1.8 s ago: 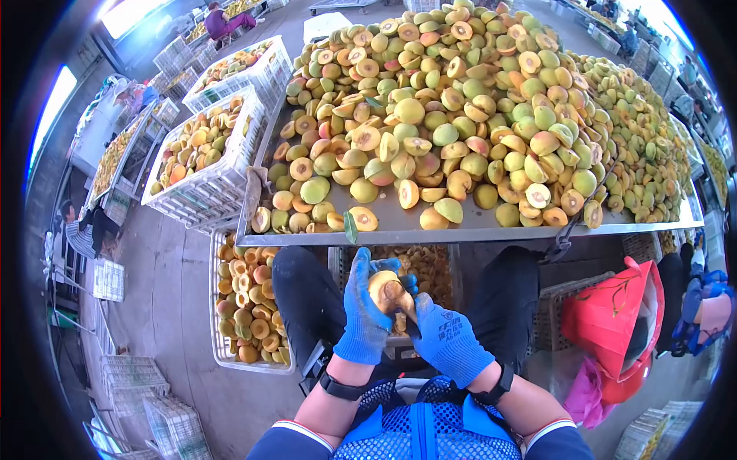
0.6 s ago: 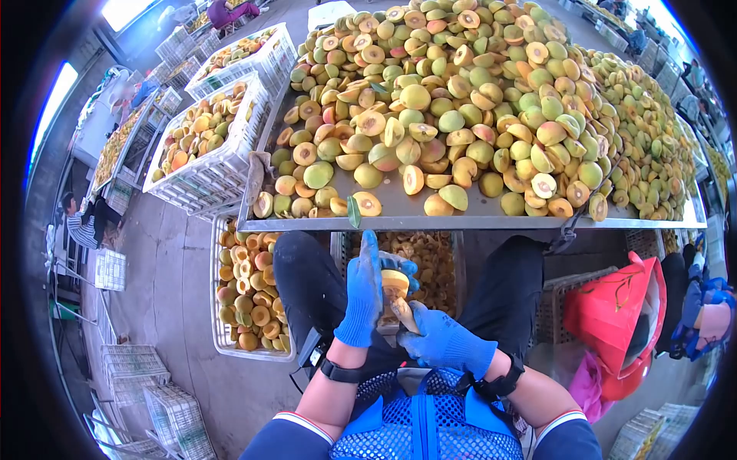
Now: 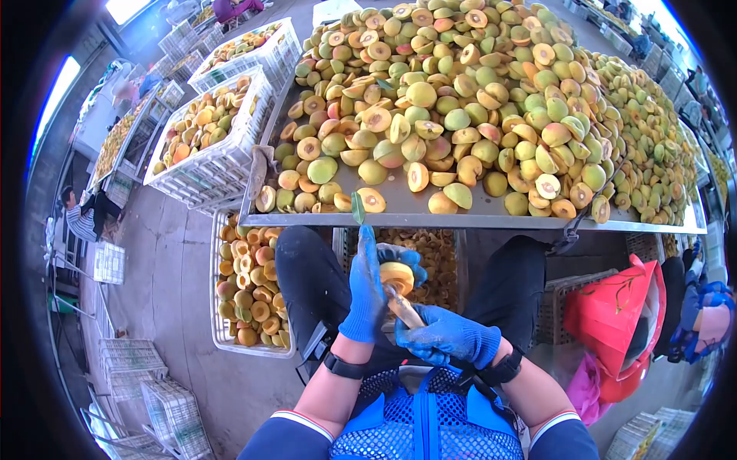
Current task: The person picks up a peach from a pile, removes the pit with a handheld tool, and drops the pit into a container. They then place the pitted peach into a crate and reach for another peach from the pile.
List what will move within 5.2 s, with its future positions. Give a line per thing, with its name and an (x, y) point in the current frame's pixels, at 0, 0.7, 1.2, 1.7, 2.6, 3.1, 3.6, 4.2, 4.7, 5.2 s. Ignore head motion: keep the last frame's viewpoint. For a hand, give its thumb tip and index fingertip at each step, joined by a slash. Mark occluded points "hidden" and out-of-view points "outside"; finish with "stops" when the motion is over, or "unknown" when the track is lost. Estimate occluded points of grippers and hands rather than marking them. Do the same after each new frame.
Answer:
wooden-handled pitting tool: (402, 308) (396, 296) (393, 299) (399, 309) (399, 284) (392, 293) (396, 305) (414, 295) (432, 289) (438, 288)
yellow-orange peach half: (396, 278) (365, 256) (372, 259) (386, 265) (382, 250) (368, 258) (383, 261) (275, 255) hidden hidden
pale yellow peach half: (417, 176) (417, 176) (417, 176) (417, 176) (417, 176) (417, 176) (417, 176) (417, 176) (406, 188) (395, 199)
left hand: (364, 232)/(407, 257) (326, 227)/(368, 225) (335, 235)/(368, 232) (364, 230)/(391, 236) (361, 235)/(372, 219) (363, 238)/(360, 224) (371, 234)/(383, 225) (260, 245)/(270, 236) (425, 187)/(440, 176) (400, 197)/(390, 185)
right hand: (403, 339)/(400, 336) (386, 323)/(396, 304) (392, 325)/(401, 304) (399, 339)/(398, 332) (398, 310)/(407, 289) (391, 321)/(400, 295) (389, 334)/(385, 322) (411, 318)/(412, 319) (422, 309)/(425, 312) (426, 309)/(430, 306)

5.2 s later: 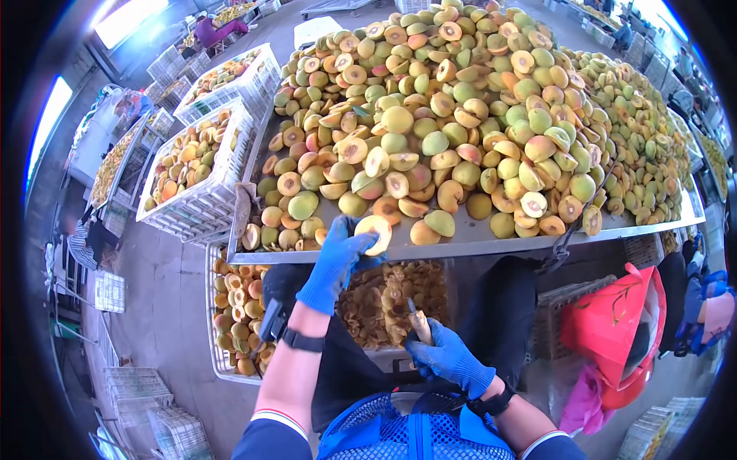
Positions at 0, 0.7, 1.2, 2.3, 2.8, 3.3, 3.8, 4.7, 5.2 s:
wooden-handled pitting tool: (419, 323) (387, 324) (392, 329) (379, 333) (384, 338) (383, 335) (384, 349) (409, 320) (433, 315)
pale yellow peach half: (373, 235) (367, 310) (372, 312) (361, 313) (370, 315) (370, 309) (377, 330) hidden hidden
orange peach half: (387, 209) (387, 209) (387, 209) (387, 209) (387, 209) (387, 209) (387, 209) (387, 209) (377, 242)
left hand: (376, 234)/(367, 221) (335, 286)/(371, 282) (343, 289)/(377, 285) (323, 284)/(369, 292) (342, 288)/(374, 293) (344, 290)/(371, 284) (348, 291)/(387, 301) (224, 268)/(207, 266) (398, 212)/(375, 201)
right hand: (408, 345)/(413, 341) (384, 349)/(397, 331) (388, 359)/(397, 334) (380, 361)/(388, 341) (379, 365)/(388, 341) (374, 359)/(374, 335) (381, 383)/(369, 366) (411, 350)/(410, 352) (424, 337)/(426, 337)

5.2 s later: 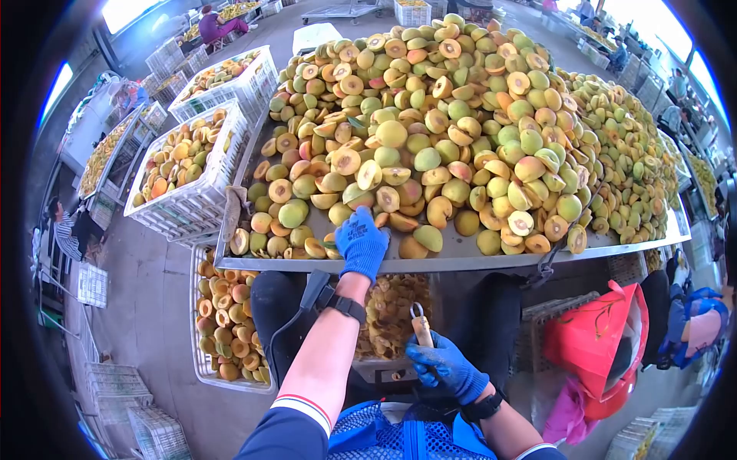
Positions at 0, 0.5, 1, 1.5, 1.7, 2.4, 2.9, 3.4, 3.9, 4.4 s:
wooden-handled pitting tool: (420, 328) (385, 330) (383, 339) (389, 341) (382, 346) (385, 350) (382, 356) (382, 360) (375, 355) (398, 336)
orange peach half: (366, 258) (355, 298) (362, 324) (364, 329) (364, 328) (368, 332) (371, 334) (375, 338) (366, 323) hidden
left hand: (387, 225)/(366, 214) (328, 265)/(363, 271) (324, 287)/(368, 302) (334, 295)/(372, 310) (330, 300)/(372, 312) (325, 308)/(375, 315) (330, 304)/(379, 320) (343, 299)/(387, 328) (322, 294)/(379, 306) (204, 273)/(195, 266)
right hand: (412, 348)/(413, 349) (379, 354)/(385, 341) (385, 359)/(394, 339) (393, 360)/(401, 341) (380, 371)/(387, 349) (378, 377)/(389, 360) (378, 381)/(388, 362) (377, 388)/(383, 378) (374, 383)/(375, 384) (398, 360)/(395, 360)

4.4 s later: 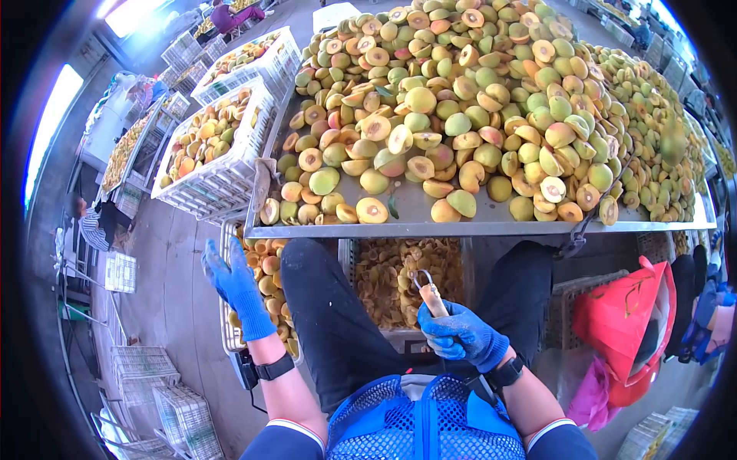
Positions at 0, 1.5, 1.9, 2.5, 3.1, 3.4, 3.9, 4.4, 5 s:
wooden-handled pitting tool: (431, 298) (483, 302) (506, 279) (504, 190) (532, 159) (532, 161) (558, 169) (611, 278) (595, 266)
left hand: (233, 241)/(223, 234) (427, 235)/(404, 224) (420, 242)/(404, 223) (415, 240)/(401, 222) (514, 115)/(511, 94) (494, 122)/(490, 110) (449, 161)/(460, 141) (585, 233)/(608, 229) (610, 225)/(625, 222)
right hand: (429, 323)/(427, 324) (465, 311)/(465, 317) (484, 297)/(490, 293) (490, 204)/(493, 205) (523, 166)/(524, 165) (526, 168)/(528, 169) (551, 180)/(553, 175) (601, 275)/(603, 274) (587, 263)/(586, 264)

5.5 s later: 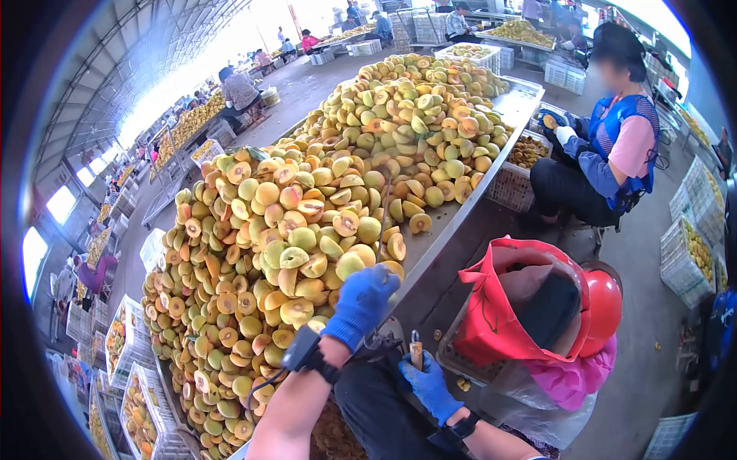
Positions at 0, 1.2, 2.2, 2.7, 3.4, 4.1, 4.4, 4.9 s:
wooden-handled pitting tool: (416, 353) (407, 318) (348, 297) (292, 324) (289, 325) (285, 326) (272, 336) (307, 257)
left hand: (385, 292)/(391, 282) (370, 297)/(360, 266) (315, 305)/(311, 291) (216, 339)/(205, 318) (349, 251)/(347, 230) (297, 291)/(289, 280) (240, 307)/(235, 301) (201, 257)/(190, 240)
right hand: (401, 365)/(405, 360) (398, 330)/(408, 322) (336, 306)/(343, 297) (284, 340)/(288, 316) (293, 313)/(295, 310) (282, 338)/(291, 338) (274, 346)/(283, 342) (291, 265)/(298, 265)

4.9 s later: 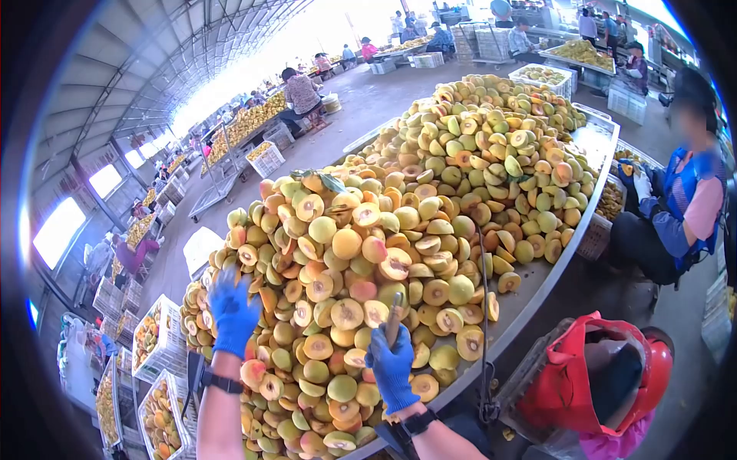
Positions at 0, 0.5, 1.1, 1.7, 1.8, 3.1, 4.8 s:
wooden-handled pitting tool: (393, 323) (402, 324) (395, 326) (401, 323) (402, 323) (328, 358) hidden
sprig of green leaves: (329, 182) (329, 190) (266, 314) hidden hidden (218, 368) hidden
left hand: (258, 298)/(245, 278) (376, 231)/(357, 225) (267, 353)/(257, 343) (230, 334)/(221, 316) (223, 331)/(213, 317) (213, 374)/(213, 360) unknown
right hand: (373, 332)/(380, 330) (379, 335)/(388, 330) (379, 333)/(383, 335) (385, 329)/(387, 329) (387, 328)/(388, 329) (311, 372)/(313, 363) unknown

